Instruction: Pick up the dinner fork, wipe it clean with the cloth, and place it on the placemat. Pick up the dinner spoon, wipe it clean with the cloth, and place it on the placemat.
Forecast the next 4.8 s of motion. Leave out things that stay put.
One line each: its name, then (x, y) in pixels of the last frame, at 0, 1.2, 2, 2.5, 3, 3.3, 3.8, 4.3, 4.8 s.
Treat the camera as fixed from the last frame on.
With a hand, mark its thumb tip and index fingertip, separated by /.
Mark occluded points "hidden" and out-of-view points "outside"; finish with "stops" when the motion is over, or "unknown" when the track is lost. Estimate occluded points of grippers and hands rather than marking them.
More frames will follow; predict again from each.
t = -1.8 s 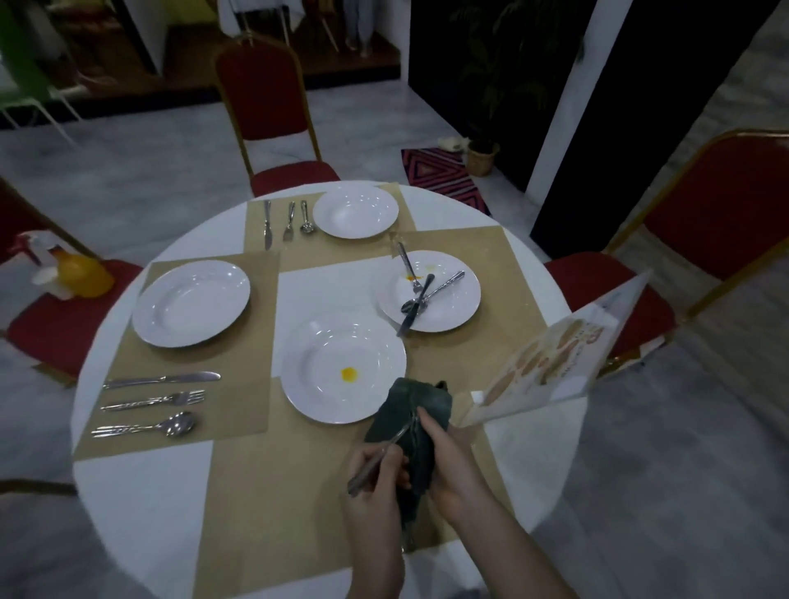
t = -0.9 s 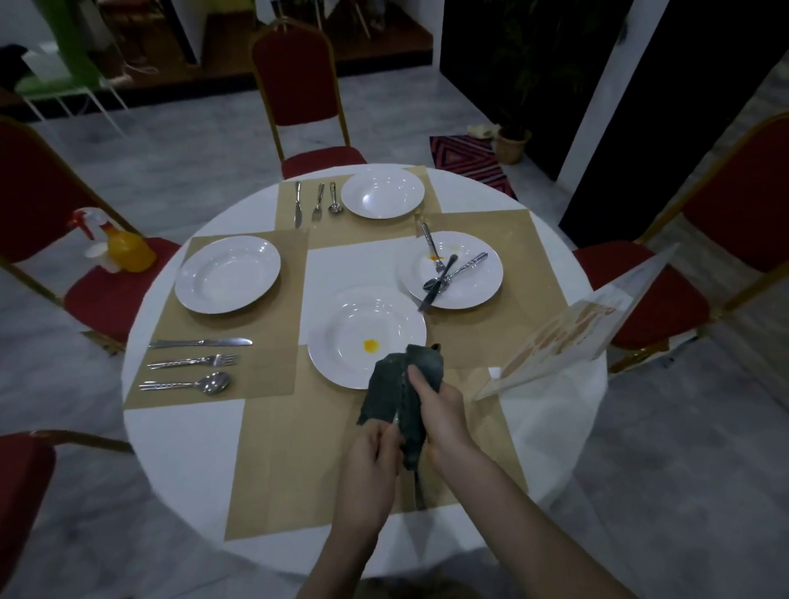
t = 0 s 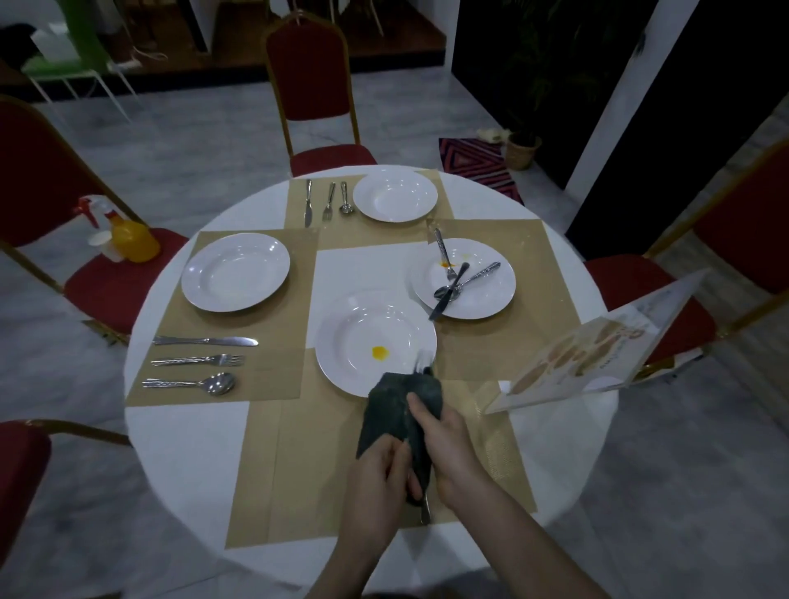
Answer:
dark green cloth: (399, 422) (387, 439) (403, 469) (432, 499) (507, 493) (507, 493) (448, 398) (452, 344) (465, 350)
silver dinner fork: (408, 414) (391, 425) (403, 413) (387, 400) (442, 453) (435, 450) (439, 478) stops
silver dinner spoon: (470, 279) (470, 279) (470, 279) (470, 279) (470, 279) (470, 279) (470, 279) (470, 279) (493, 277)
silver dinner spoon: (470, 280) (470, 280) (470, 280) (470, 280) (470, 280) (470, 280) (470, 280) (470, 280) (493, 279)
left hand: (405, 441)/(407, 472) (353, 400)/(362, 404) (392, 373)/(391, 385) (374, 368)/(377, 387) (449, 433)/(449, 448) (446, 428)/(442, 438) (405, 369)/(408, 379) (443, 278)/(441, 283) (488, 274)/(488, 276)
right hand: (407, 395)/(399, 399) (382, 410)/(373, 412) (402, 433)/(391, 435) (428, 467)/(423, 468) (512, 474)/(511, 460) (512, 473)/(507, 457) (449, 387)/(446, 371) (455, 329)/(456, 323) (471, 342)/(474, 333)

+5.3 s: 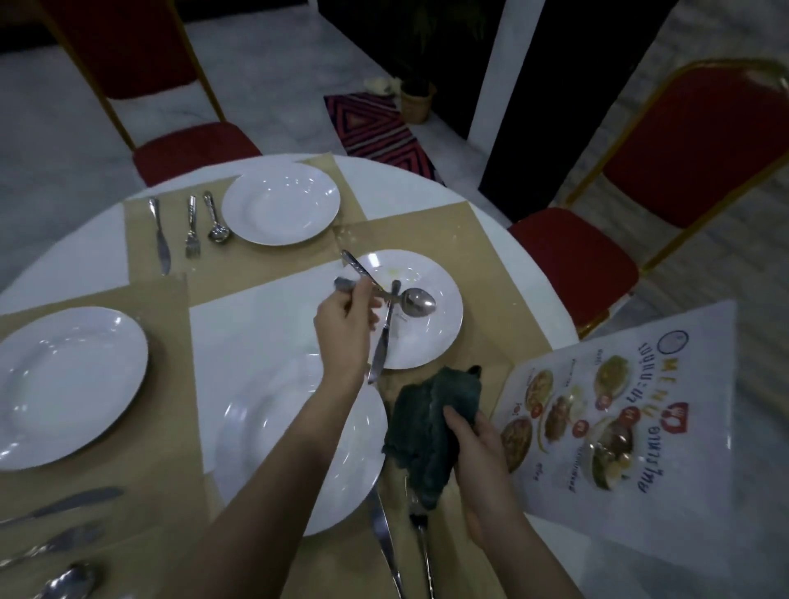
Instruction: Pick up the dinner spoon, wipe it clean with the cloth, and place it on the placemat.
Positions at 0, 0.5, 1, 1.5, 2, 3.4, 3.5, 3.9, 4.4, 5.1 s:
dark green cloth: (429, 430) (430, 481) (430, 442) (424, 424) (409, 527) outside outside (379, 591) outside outside
silver dinner spoon: (385, 294) (351, 384) (384, 355) (381, 356) (411, 596) outside outside hidden hidden hidden
silver dinner spoon: (385, 295) (353, 379) (384, 355) (404, 344) stops
left hand: (364, 278)/(382, 297) (338, 402)/(345, 397) (383, 362)/(377, 370) (368, 362)/(368, 377) (399, 597)/outside outside outside outside outside outside
right hand: (441, 404)/(439, 392) (441, 452)/(431, 438) (438, 412)/(432, 404) (439, 395)/(429, 389) (411, 499)/(397, 501) (384, 563)/(359, 563) outside (379, 559)/(375, 547) (359, 543)/(357, 558) (376, 567)/(351, 573)

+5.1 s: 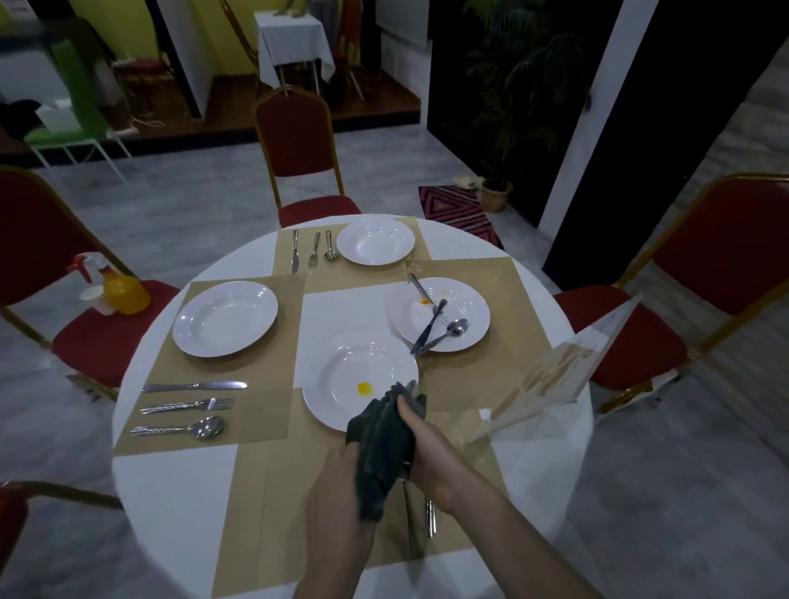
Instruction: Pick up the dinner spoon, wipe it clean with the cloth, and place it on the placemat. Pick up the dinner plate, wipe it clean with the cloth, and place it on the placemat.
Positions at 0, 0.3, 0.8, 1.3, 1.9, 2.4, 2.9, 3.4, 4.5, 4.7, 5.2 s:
dark green cloth: (382, 445) (399, 452) (440, 490) (509, 534) (471, 509) (390, 417) (378, 348) (369, 390) (376, 381) (342, 417) (375, 379)
silver dinner spoon: hidden hidden (368, 479) (449, 481) (451, 465) stops
white dinner plate: (360, 379) (360, 379) (360, 379) (360, 379) (360, 379) (360, 379) (357, 380) (361, 385) (348, 395) (339, 393) (330, 393)
left hand: (375, 466)/(372, 454) (386, 481)/(395, 500) (369, 508)/(374, 527) (456, 507)/(451, 527) (433, 489)/(433, 523) (315, 435)/(323, 440) (322, 396)/(326, 385) (319, 401)/(317, 387) (298, 408)/(304, 397) (293, 412)/(302, 402) (287, 410)/(292, 400)
right hand: (394, 400)/(379, 414) (407, 416)/(401, 423) (438, 458)/(440, 448) (510, 509)/(507, 499) (473, 481)/(467, 470) (388, 398)/(392, 390) (383, 352)/(386, 332) (377, 415)/(362, 400) (372, 408)/(366, 394) (340, 450)/(334, 441) (365, 398)/(362, 386)

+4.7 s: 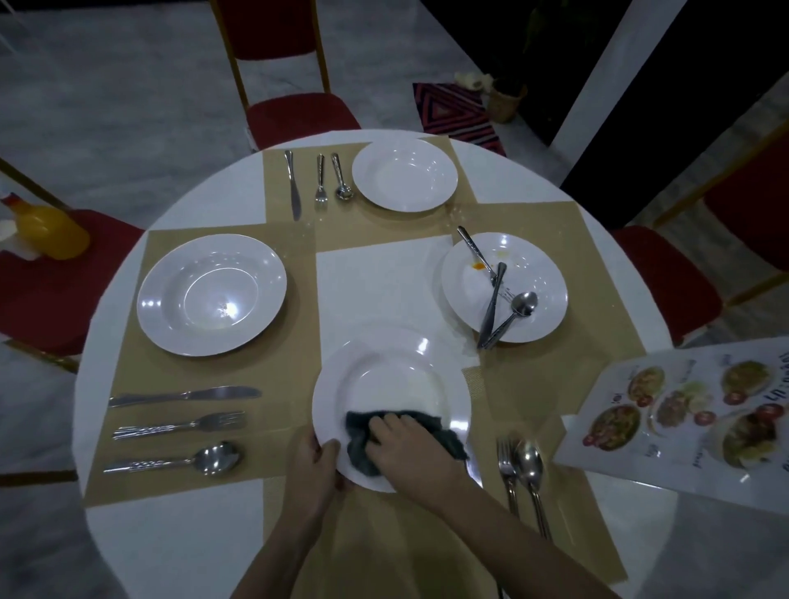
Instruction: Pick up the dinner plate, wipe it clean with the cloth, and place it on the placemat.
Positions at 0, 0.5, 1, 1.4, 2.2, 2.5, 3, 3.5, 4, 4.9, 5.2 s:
dark green cloth: (397, 437) (433, 383) (449, 441) (364, 426) (363, 435) (441, 426) (372, 430) (440, 416) (404, 489) (366, 495) (435, 394)
white dinner plate: (391, 408) (382, 411) (390, 435) (390, 431) (374, 424) (368, 438) (381, 460) (386, 487) (351, 459) (389, 479) (382, 482)
left hand: (336, 442)/(349, 431) (330, 445)/(337, 432) (331, 465)/(331, 457) (333, 468)/(339, 470) (330, 470)/(342, 455) (309, 471)/(322, 458) (314, 479)/(325, 469) (303, 507)/(319, 501) (278, 487)/(290, 481) (308, 503)/(322, 495) (300, 504)/(312, 504)
right hand: (400, 482)/(393, 473) (423, 409)/(416, 392) (462, 485)/(452, 466) (359, 439)/(355, 419) (347, 452)/(336, 431) (446, 430)/(434, 415) (382, 447)/(368, 415) (456, 452)/(445, 410) (420, 498)/(408, 473) (377, 511)/(365, 469) (452, 419)/(447, 410)

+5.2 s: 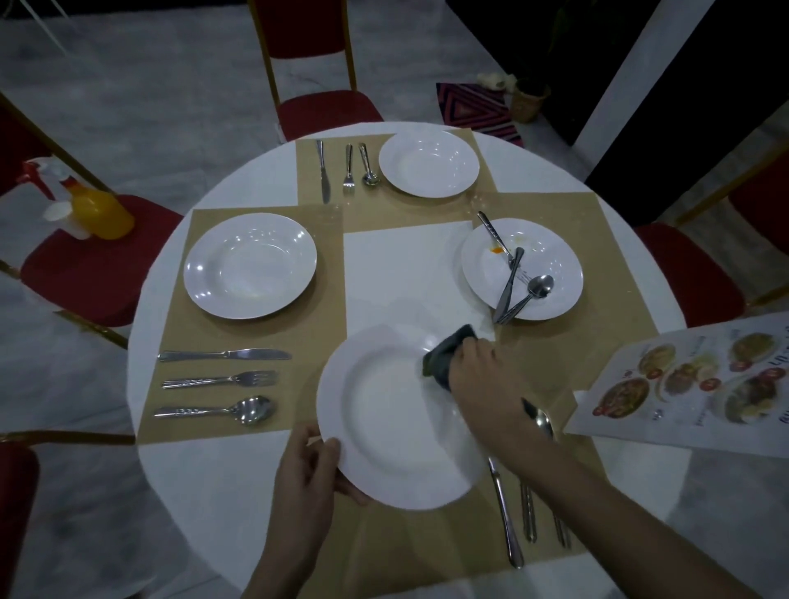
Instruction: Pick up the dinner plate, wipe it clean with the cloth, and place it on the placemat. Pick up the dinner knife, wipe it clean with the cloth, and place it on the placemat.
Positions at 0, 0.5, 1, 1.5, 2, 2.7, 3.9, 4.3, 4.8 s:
dark green cloth: (454, 358) (368, 432) (426, 393) (386, 408) (437, 456) (499, 474) outside outside outside
white dinner plate: (406, 416) (416, 412) (411, 425) (410, 424) (379, 455) (395, 446) (412, 433) stops
left hand: (332, 438)/(342, 438) (341, 423)/(351, 427) (332, 449)/(343, 449) (343, 444)/(355, 442) (307, 483)/(319, 479) (331, 494)/(337, 510) (753, 521)/(761, 528) (739, 412)/(759, 419) (723, 328)/(723, 329)
right hand: (469, 380)/(464, 373) (377, 488)/(370, 434) (441, 437)/(431, 400) (406, 445)/(390, 395) (450, 455)/(431, 451) (503, 464)/(494, 437) outside/(781, 513) outside (784, 298)/(776, 287)

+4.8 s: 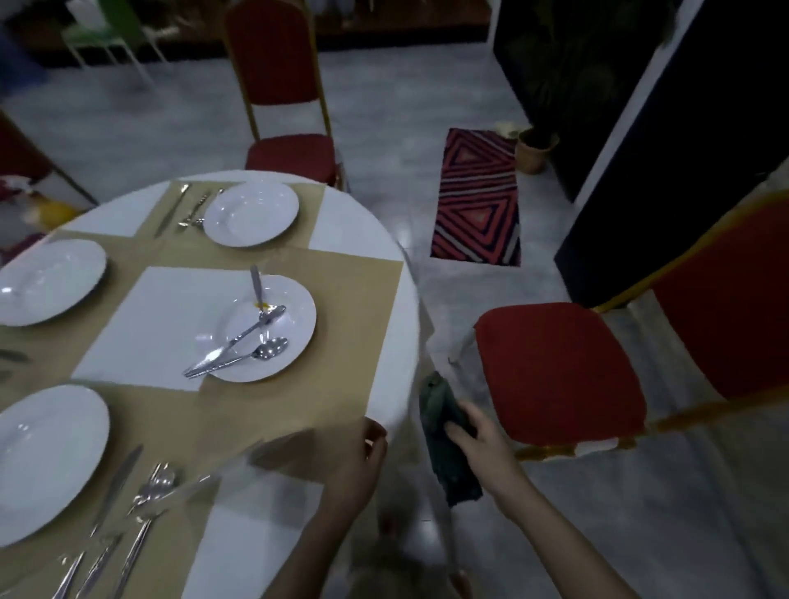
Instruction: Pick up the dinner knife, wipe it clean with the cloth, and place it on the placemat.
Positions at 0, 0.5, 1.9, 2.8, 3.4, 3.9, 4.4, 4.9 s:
dark green cloth: (446, 437) (395, 341) (309, 256) (304, 285) (295, 220) (300, 242) (291, 226) (301, 251)
silver dinner knife: (234, 341) (234, 341) (237, 323) (309, 282) (277, 255) (307, 243) (280, 241) (312, 247)
left hand: (380, 437)/(383, 438) (351, 357)/(350, 351) (253, 312)/(270, 311) (317, 289)/(330, 284) (295, 273)/(317, 265) (310, 245)/(326, 247) (294, 251)/(316, 247) (319, 247)/(334, 250)
right hand: (445, 420)/(437, 405) (387, 330)/(377, 320) (300, 254)/(288, 256) (292, 274)/(288, 281) (281, 201)/(281, 213) (287, 233)/(285, 241) (273, 210)/(274, 221) (283, 238)/(287, 249)

